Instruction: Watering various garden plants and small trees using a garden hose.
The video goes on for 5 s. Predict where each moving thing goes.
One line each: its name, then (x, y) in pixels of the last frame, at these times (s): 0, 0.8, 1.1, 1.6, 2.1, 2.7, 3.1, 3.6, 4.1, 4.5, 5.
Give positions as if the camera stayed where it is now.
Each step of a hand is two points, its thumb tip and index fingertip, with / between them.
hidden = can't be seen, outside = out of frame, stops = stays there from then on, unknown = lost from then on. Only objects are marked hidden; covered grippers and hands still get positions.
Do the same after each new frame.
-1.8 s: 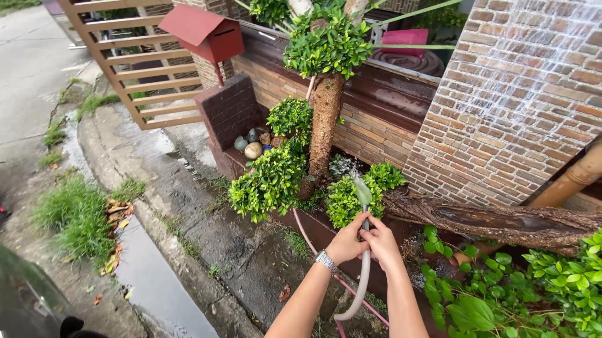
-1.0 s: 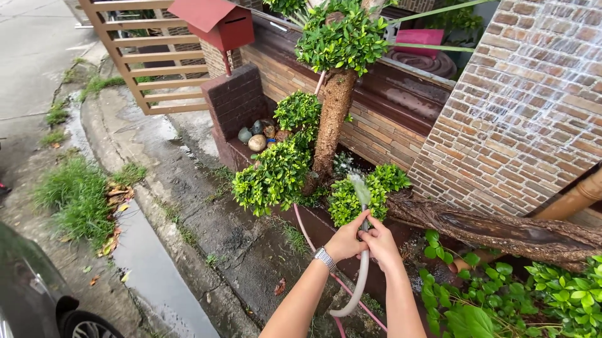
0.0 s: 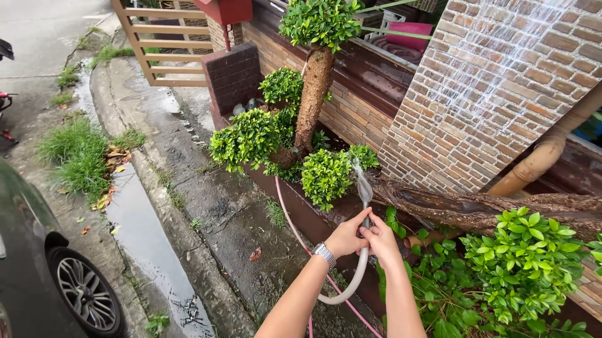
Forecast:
grey and pink garden hose: (359, 272) (324, 248) (295, 214) (263, 200) (256, 193) (263, 194) (265, 194) (258, 194) (266, 198) (290, 213) (329, 235)
left hand: (368, 244)/(370, 207) (331, 220)/(330, 187) (299, 189)/(300, 161) (266, 173)/(267, 147) (258, 167)/(260, 141) (266, 167)/(268, 141) (269, 167)/(270, 141) (261, 167)/(263, 141) (271, 172)/(272, 145) (299, 185)/(305, 157) (343, 209)/(356, 180)
right hand: (362, 228)/(369, 212) (324, 208)/(329, 192) (295, 180)/(302, 167) (262, 166)/(270, 154) (256, 159)/(264, 148) (264, 159)/(272, 148) (266, 160)/(274, 148) (258, 159)/(266, 147) (267, 164)/(276, 152) (299, 176)/(310, 165) (345, 199)/(358, 187)

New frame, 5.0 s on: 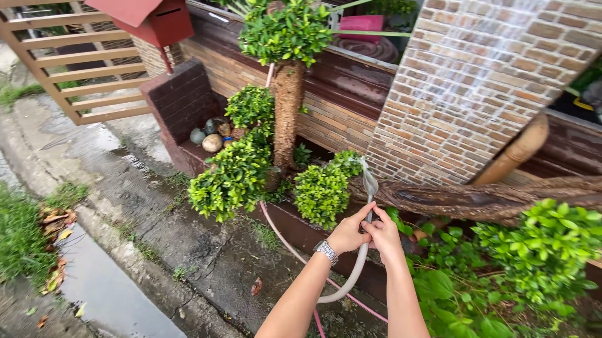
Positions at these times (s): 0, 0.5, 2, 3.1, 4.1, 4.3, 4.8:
grey and pink garden hose: (357, 269) (409, 285) (388, 280) (271, 210) (286, 215) (286, 214) (262, 186)
left hand: (369, 238)/(373, 202) (429, 259)/(438, 220) (406, 245)/(407, 206) (273, 176)/(265, 143) (289, 183)/(284, 151) (287, 182)/(282, 149) (262, 155)/(258, 124)
right hand: (363, 222)/(371, 205) (420, 240)/(430, 223) (396, 226)/(397, 208) (267, 169)/(272, 147) (285, 177)/(293, 158) (283, 175)/(291, 156) (260, 150)/(268, 132)

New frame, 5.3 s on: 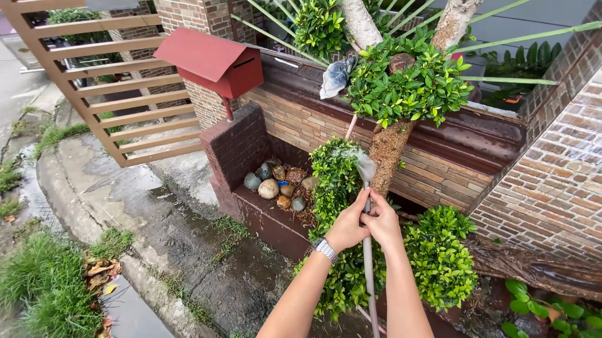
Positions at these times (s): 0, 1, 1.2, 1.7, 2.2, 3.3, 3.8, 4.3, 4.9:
grey and pink garden hose: (369, 266) (366, 270) (366, 272) (391, 295) outside outside outside outside outside
left hand: (371, 228)/(366, 185) (370, 236)/(362, 193) (369, 239)/(364, 194) (403, 259)/(404, 215) (484, 313)/(500, 263) outside/(542, 285) (498, 322)/(503, 268) (515, 329)/(527, 277) outside
right hand: (360, 215)/(369, 190) (358, 222)/(368, 198) (358, 224)/(369, 199) (393, 244)/(408, 219) (475, 291)/(496, 267) (513, 311)/(530, 284) (483, 297)/(496, 269) (502, 305)/(517, 278) outside

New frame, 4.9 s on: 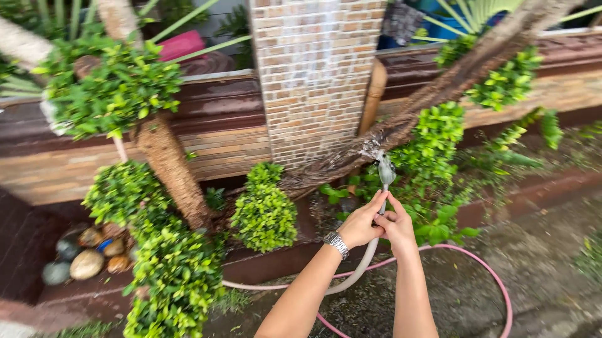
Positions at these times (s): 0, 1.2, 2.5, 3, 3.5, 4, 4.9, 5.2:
grey and pink garden hose: (363, 266) (387, 269) (351, 252) (341, 249) (373, 239) (418, 228) (424, 226) (407, 228)
left hand: (383, 232)/(386, 189) (412, 242)/(422, 198) (370, 221)/(372, 178) (355, 220)/(355, 180) (392, 207)/(396, 164) (441, 196)/(443, 155) (445, 194)/(441, 154) (424, 196)/(419, 157)
right hand: (375, 215)/(387, 193) (405, 222)/(419, 202) (362, 205)/(375, 184) (347, 207)/(361, 185) (384, 192)/(398, 172) (430, 181)/(444, 162) (431, 180)/(442, 161) (410, 182)/(418, 162)

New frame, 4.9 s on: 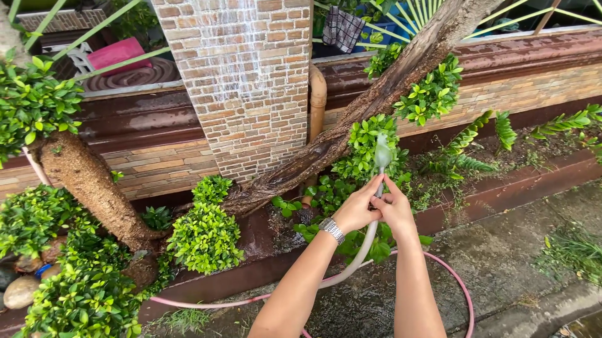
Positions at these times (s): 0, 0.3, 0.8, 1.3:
grey and pink garden hose: (364, 250) (346, 253) (315, 256) (342, 260)
left hand: (383, 215)/(380, 171) (361, 219)/(356, 175) (325, 223)/(316, 178) (359, 227)/(355, 182)
right hand: (372, 199)/(385, 176) (349, 202)/(360, 178) (313, 206)/(322, 180) (347, 209)/(359, 185)

